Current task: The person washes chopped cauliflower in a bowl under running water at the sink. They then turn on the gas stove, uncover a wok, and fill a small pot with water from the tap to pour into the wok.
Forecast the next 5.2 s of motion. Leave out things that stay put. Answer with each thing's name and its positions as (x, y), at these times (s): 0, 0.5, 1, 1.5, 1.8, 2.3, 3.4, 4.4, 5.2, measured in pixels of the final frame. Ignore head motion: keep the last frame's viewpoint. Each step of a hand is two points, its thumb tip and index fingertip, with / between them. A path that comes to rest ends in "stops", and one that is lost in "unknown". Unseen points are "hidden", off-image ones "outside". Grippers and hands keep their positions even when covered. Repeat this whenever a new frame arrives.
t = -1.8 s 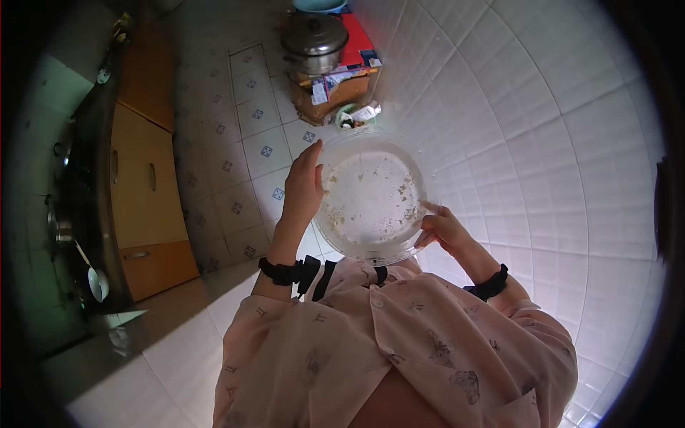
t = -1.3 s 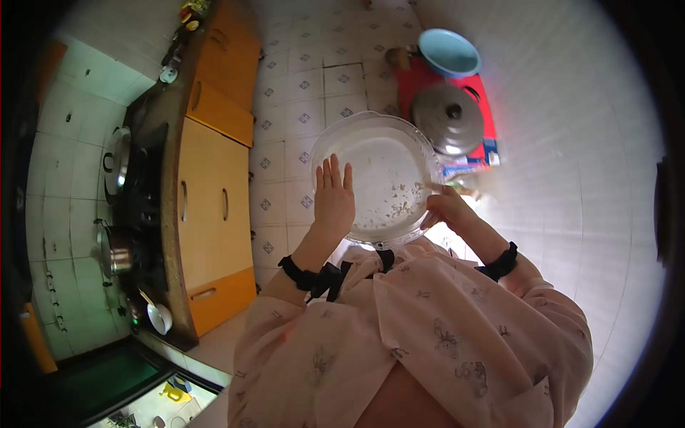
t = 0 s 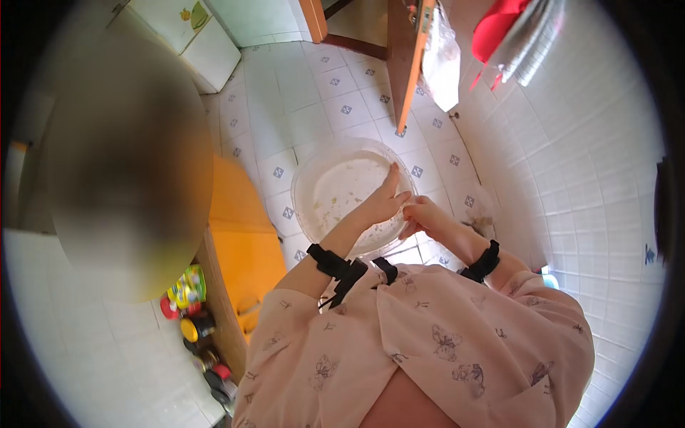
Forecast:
clear plastic bowl: (351, 196) (304, 47) outside outside outside outside outside outside outside
left hand: (406, 189)/(393, 160) (323, 57)/(330, 59) outside outside outside outside outside outside outside
right hand: (404, 211)/(397, 206) (331, 55)/(326, 61) outside outside outside outside outside outside outside

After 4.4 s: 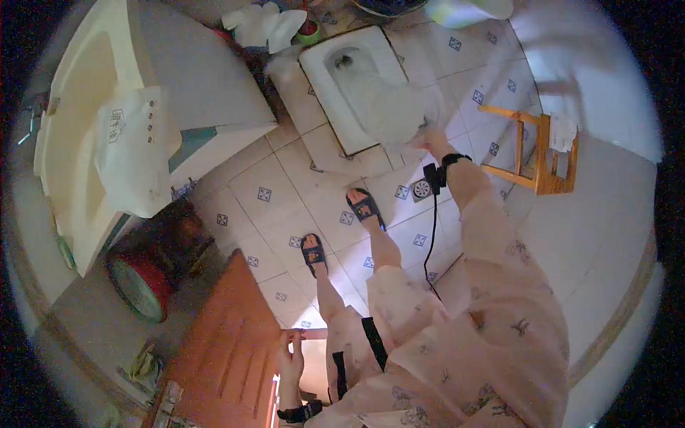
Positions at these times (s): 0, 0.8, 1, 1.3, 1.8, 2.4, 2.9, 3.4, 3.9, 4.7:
clear plastic bowl: (398, 112) (386, 57) (375, 53) (391, 38) (284, 342) outside outside (229, 424) (191, 408) (186, 413)
left hand: (297, 332)/(299, 332) (298, 346)/(303, 344) (294, 352)/(299, 350) (281, 370)/(289, 366) (311, 422)/(311, 420) outside outside outside (214, 425)/(213, 424) (198, 422)/(198, 421)
right hand: (415, 134)/(416, 133) (392, 58)/(401, 46) (386, 52)/(387, 35) (394, 58)/(383, 38) (288, 333)/(295, 331) outside/(289, 426) outside (230, 421)/(233, 421) (195, 406)/(196, 407) (180, 410)/(181, 409)

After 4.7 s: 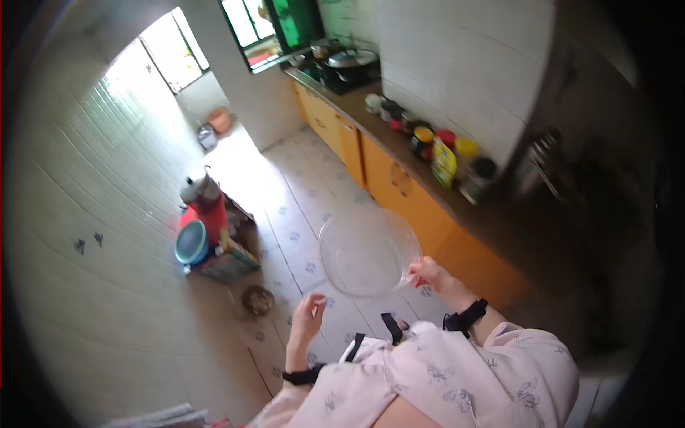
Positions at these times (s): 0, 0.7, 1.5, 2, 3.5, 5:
clear plastic bowl: (369, 251) (280, 122) (196, 112) (186, 106) (274, 59) (276, 57)
left hand: (323, 300)/(321, 295) (239, 144)/(238, 143) (185, 121)/(186, 125) (180, 113)/(178, 113) (269, 61)/(269, 61) (271, 59)/(271, 58)
right hand: (409, 263)/(405, 263) (298, 123)/(298, 124) (207, 108)/(207, 110) (195, 101)/(195, 102) (272, 45)/(276, 47) (287, 54)/(288, 55)

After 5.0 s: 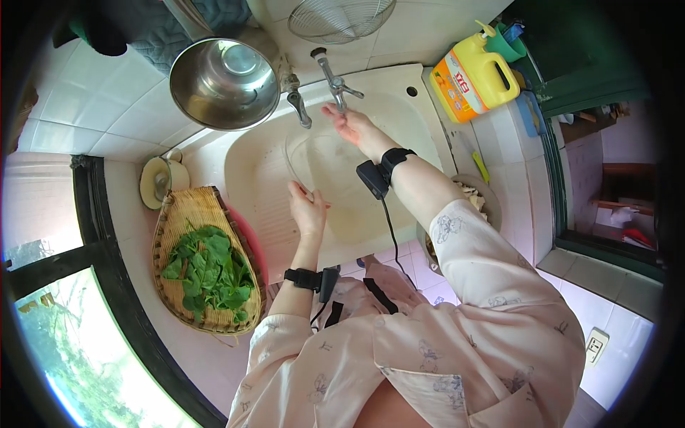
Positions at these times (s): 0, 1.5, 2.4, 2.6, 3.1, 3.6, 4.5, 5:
clear plastic bowl: (337, 155) (345, 148) (357, 182) (359, 178) (355, 158) (357, 158) (388, 143) (388, 143)
gray-green plastic colander: (471, 214) (471, 214) (471, 214) (471, 214) (471, 214) (471, 214) (395, 208) (355, 181)
chopped cauliflower: (472, 201) (472, 201) (472, 201) (472, 201) (472, 201) (472, 201) (382, 200) (393, 174)
left hand: (315, 188)/(305, 187) (328, 188)/(318, 184) (312, 155)/(302, 176) (308, 152)/(303, 173) (331, 186)/(322, 185) (337, 184)/(325, 180) (283, 357)/(302, 344) (323, 299)/(343, 290)
right hand: (336, 103)/(330, 102) (395, 134)/(396, 122) (386, 171)/(387, 171) (397, 174)/(396, 175) (395, 143)/(394, 125) (497, 242)/(515, 230) (433, 210)/(428, 210) (387, 196)/(374, 199)

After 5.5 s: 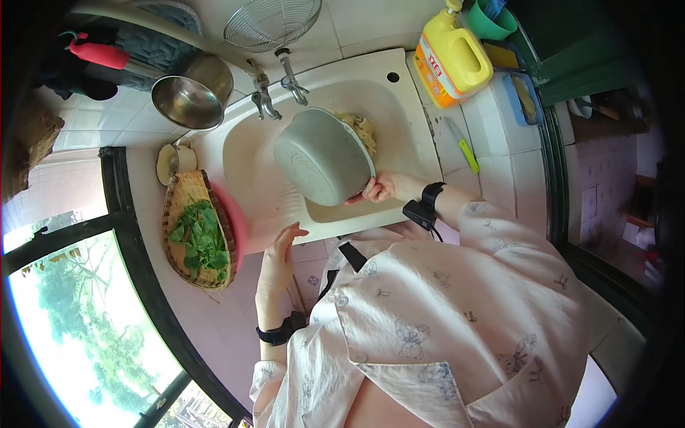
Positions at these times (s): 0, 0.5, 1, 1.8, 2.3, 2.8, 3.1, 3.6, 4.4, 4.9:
gray-green plastic colander: (324, 156) (339, 146) (338, 129) (338, 140) (329, 144) (336, 150) (340, 156) (344, 134) (353, 119) (326, 147)
left hand: (290, 237)/(302, 231) (278, 232)/(293, 220) (267, 247)/(281, 234) (267, 241)/(276, 231) (269, 247)/(280, 234) (273, 234)/(277, 228) (273, 226)/(281, 220) (286, 222)/(293, 215) (285, 233)/(293, 225) (283, 241)/(286, 235)
right hand: (360, 181)/(349, 195) (379, 156)/(379, 161) (379, 137)/(380, 123) (379, 144)/(378, 133) (365, 149)/(364, 145) (373, 178)/(363, 184) (379, 170)/(375, 177) (386, 140)/(388, 116) (392, 126)/(387, 97) (364, 148)/(364, 146)

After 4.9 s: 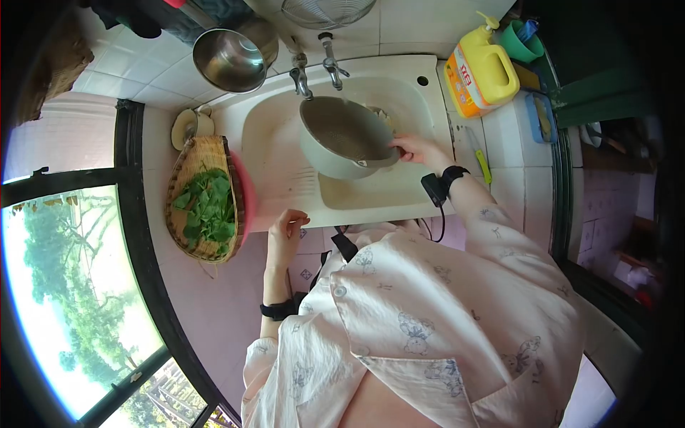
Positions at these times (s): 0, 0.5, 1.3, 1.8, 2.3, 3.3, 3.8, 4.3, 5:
gray-green plastic colander: (349, 137) (350, 151) (318, 183) (316, 207) (315, 200) (315, 201) (313, 201) (312, 198) (316, 196)
chopped cauliflower: (380, 114) (380, 114) (380, 114) (347, 127) (344, 127) (355, 124) (360, 119) (357, 129) (351, 130)
left hand: (298, 219)/(302, 213) (291, 195)/(289, 187) (288, 212)/(278, 207) (291, 241)/(283, 233) (291, 234)/(285, 227) (291, 235)/(284, 228) (288, 235)/(280, 228) (289, 232)/(281, 225) (293, 229)/(283, 222)
right hand: (388, 142)/(388, 140) (381, 170)/(376, 173) (356, 160)/(358, 155) (351, 147)/(357, 105) (357, 145)/(356, 116) (347, 145)/(344, 110) (339, 151)/(333, 123) (363, 131)/(356, 102) (363, 144)/(350, 110)

